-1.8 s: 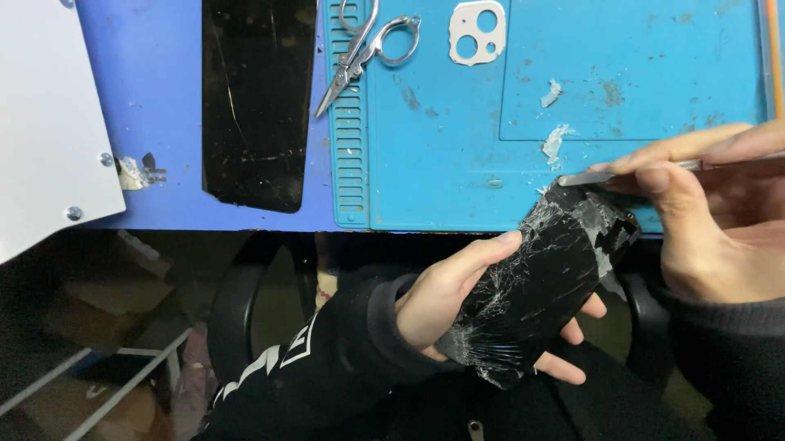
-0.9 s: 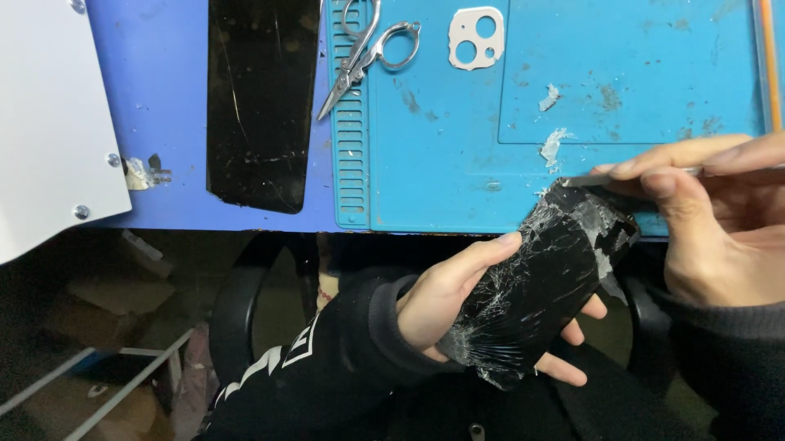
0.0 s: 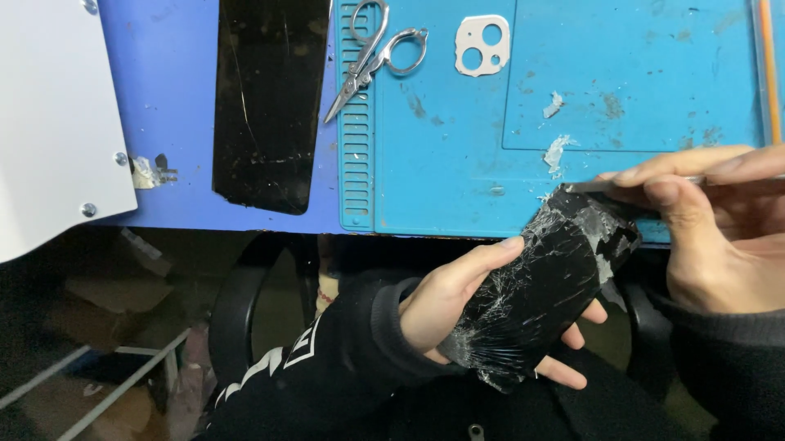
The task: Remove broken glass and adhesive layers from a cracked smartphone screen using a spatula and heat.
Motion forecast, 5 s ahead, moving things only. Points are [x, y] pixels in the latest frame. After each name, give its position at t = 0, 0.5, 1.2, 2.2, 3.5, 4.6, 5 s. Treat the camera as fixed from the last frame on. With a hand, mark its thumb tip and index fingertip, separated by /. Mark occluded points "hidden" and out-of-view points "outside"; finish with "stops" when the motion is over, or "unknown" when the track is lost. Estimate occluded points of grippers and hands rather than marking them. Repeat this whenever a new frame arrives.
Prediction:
cracked smartphone: [540, 289] [539, 290] [539, 290] [539, 288] [549, 272] [560, 296] [513, 297]
thin metal spatula: [687, 180] [687, 180] [675, 183] [676, 180] outside outside outside
left hand: [513, 246]/[566, 282] [512, 248]/[567, 282] [511, 248]/[565, 281] [511, 248]/[564, 280] [522, 240]/[551, 216] [518, 259]/[560, 240] [469, 254]/[598, 268]
right hand: [662, 168]/[686, 173] [666, 168]/[693, 172] [655, 167]/[685, 168] [659, 164]/[689, 167] [676, 234]/[743, 232] [756, 220]/outside [767, 249]/outside

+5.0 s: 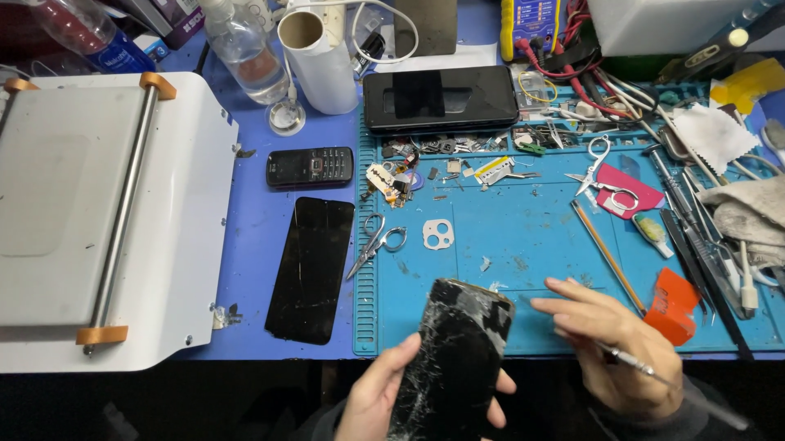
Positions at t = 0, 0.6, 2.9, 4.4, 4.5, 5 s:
cracked smartphone: [451, 365] [396, 309] [346, 330] [359, 343] [355, 341] [400, 348]
thin metal spatula: [640, 366] [659, 404] hidden hidden hidden hidden
gray cleaning cloth: [748, 218] [748, 218] [634, 271] [417, 273] [519, 282] [562, 222]
left hand: [421, 339]/[493, 340] [357, 289]/[425, 283] [302, 315]/[373, 305] [313, 328]/[393, 324] [311, 327]/[393, 330] [354, 327]/[436, 326]
right hand: [569, 318]/[572, 306] [556, 368]/[546, 335] [654, 330]/[618, 283] [462, 297]/[414, 300] [529, 296]/[480, 292] [591, 232]/[561, 211]

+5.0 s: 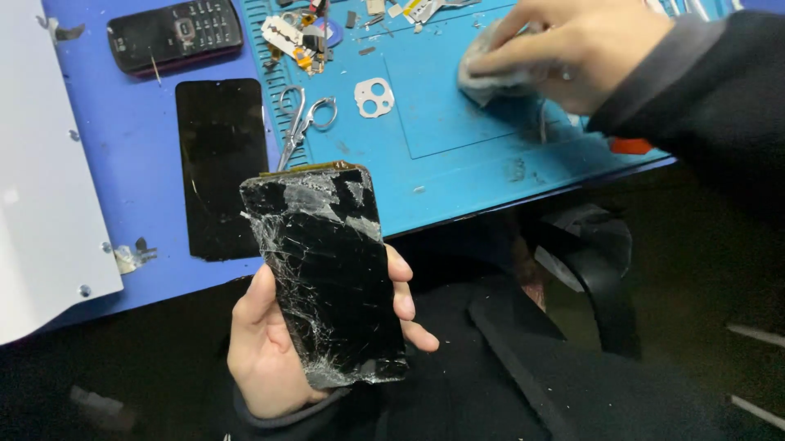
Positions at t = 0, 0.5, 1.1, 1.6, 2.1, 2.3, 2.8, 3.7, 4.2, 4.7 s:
cracked smartphone: [326, 276] [355, 282] [367, 286] [375, 284] [380, 291] [382, 287] [387, 277] [326, 257] [312, 266] [306, 273]
gray cleaning cloth: [497, 71] [590, 97] [665, 201] [695, 167] [645, 196] [642, 200] [592, 177] [468, 121] [392, 159] [448, 109]
left hand: [258, 267]/[365, 238] [295, 267]/[398, 248] [310, 270]/[408, 246] [317, 269]/[418, 255] [317, 264]/[409, 232] [323, 257]/[416, 233] [328, 245]/[424, 231] [264, 252]/[356, 217] [251, 261]/[344, 230] [246, 270]/[336, 236]
right hand: [529, 79]/[493, 58] [603, 95]/[565, 65] [675, 185]/[627, 176] [642, 182]/[657, 157] [613, 199]/[569, 174] [602, 199]/[577, 175] [683, 255]/[676, 249] [471, 122]/[476, 85] [451, 172]/[395, 159] [524, 137]/[483, 125]

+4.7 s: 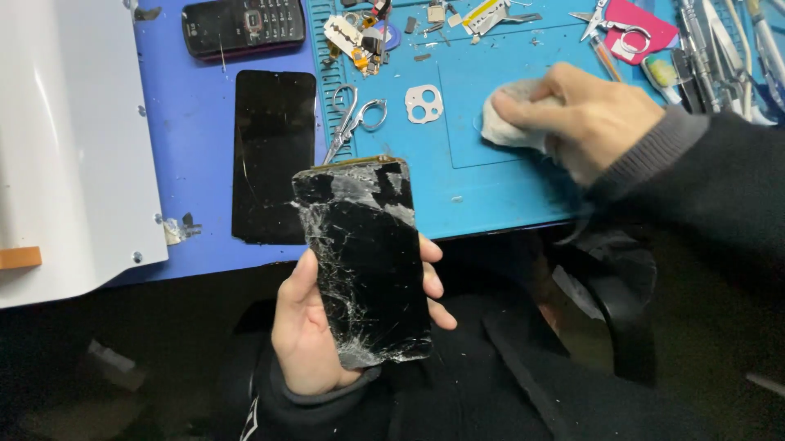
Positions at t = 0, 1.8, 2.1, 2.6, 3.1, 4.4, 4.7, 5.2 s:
cracked smartphone: [364, 262] [510, 208] [541, 232] [546, 143] [436, 149] [467, 144] stops
gray cleaning cloth: [515, 118] [782, 105] [771, 58] [771, 58] [771, 58] outside outside outside
left hand: [307, 249]/[400, 231] [457, 174]/[545, 180] [482, 190]/[560, 202] [373, 147]/[472, 119] [410, 162]/[453, 76] [433, 103]/[486, 114] [426, 100]/[478, 116] [416, 104]/[485, 107]
right hand: [589, 160]/[548, 140] outside/[777, 131] [641, 171]/[665, 63] [640, 171]/[642, 150] [539, 269]/[519, 251] outside outside outside

